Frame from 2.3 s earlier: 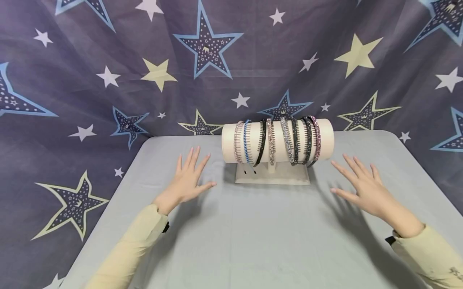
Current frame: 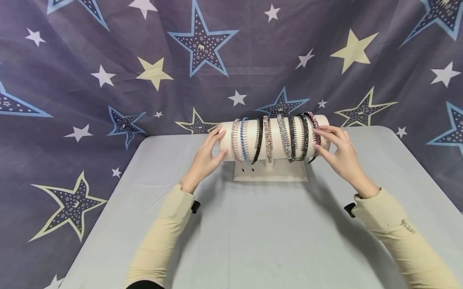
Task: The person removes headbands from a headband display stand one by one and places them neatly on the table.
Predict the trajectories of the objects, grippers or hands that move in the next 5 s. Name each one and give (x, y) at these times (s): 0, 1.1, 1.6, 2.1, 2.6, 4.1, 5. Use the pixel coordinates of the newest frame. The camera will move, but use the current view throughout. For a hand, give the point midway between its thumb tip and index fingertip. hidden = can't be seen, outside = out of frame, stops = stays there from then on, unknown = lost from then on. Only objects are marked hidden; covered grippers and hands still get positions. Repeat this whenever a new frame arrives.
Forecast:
purple beaded headband: (317, 136) (332, 132) (340, 133) (340, 139) (339, 147) (335, 161) (334, 162)
right hand: (311, 139) (330, 130) (346, 129) (353, 134) (351, 138) (347, 154) (347, 156)

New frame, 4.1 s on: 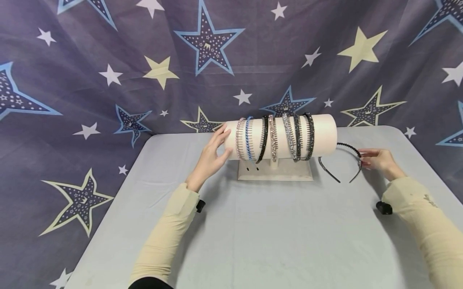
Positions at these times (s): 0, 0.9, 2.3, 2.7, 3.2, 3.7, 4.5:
right hand: (353, 155) (354, 156) (344, 143) (336, 143) (326, 142) (312, 144) (305, 143)

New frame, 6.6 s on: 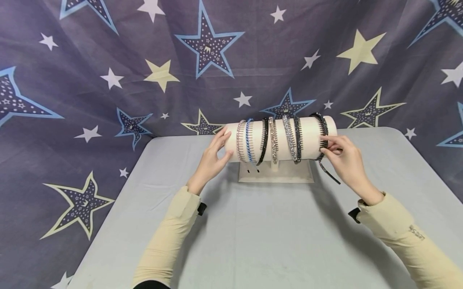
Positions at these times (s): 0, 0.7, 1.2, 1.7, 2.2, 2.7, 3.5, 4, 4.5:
dark beaded toothed headband: (324, 136) (332, 135) (336, 135) (341, 134) (350, 137) (358, 144) (370, 154) (376, 158) (384, 162)
right hand: (316, 144) (324, 144) (328, 143) (338, 141) (355, 141) (373, 142) (390, 144) (395, 144) (401, 147)

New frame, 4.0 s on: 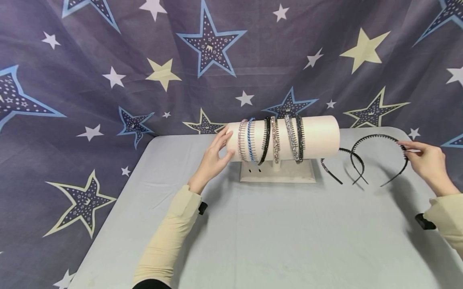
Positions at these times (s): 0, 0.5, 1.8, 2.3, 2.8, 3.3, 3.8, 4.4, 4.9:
dark beaded toothed headband: (379, 158) (387, 162) hidden hidden (390, 172) stops

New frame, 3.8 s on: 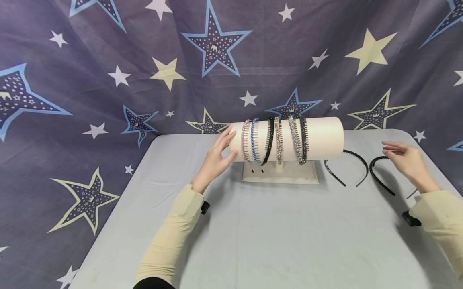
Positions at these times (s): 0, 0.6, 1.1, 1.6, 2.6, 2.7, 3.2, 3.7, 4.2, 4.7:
black toothed headband: (305, 140) (305, 140) (305, 140) (305, 140) (305, 140) (305, 140) (305, 140) (305, 139) (310, 139) (318, 138)
right hand: (376, 145) (357, 139) (345, 136) (324, 140) (302, 145) (301, 145) (297, 143) (297, 143) (303, 143) (309, 143)

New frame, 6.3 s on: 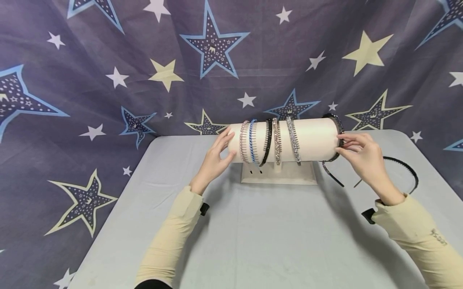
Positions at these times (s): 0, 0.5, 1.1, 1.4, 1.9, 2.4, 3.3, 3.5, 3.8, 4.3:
black toothed headband: (340, 137) (343, 137) (346, 138) (350, 139) (358, 147) (362, 155) (373, 171) (377, 175) (383, 182) (395, 196)
right hand: (333, 144) (335, 141) (342, 139) (350, 139) (365, 143) (374, 149) (390, 162) (393, 165) (397, 172) (407, 183)

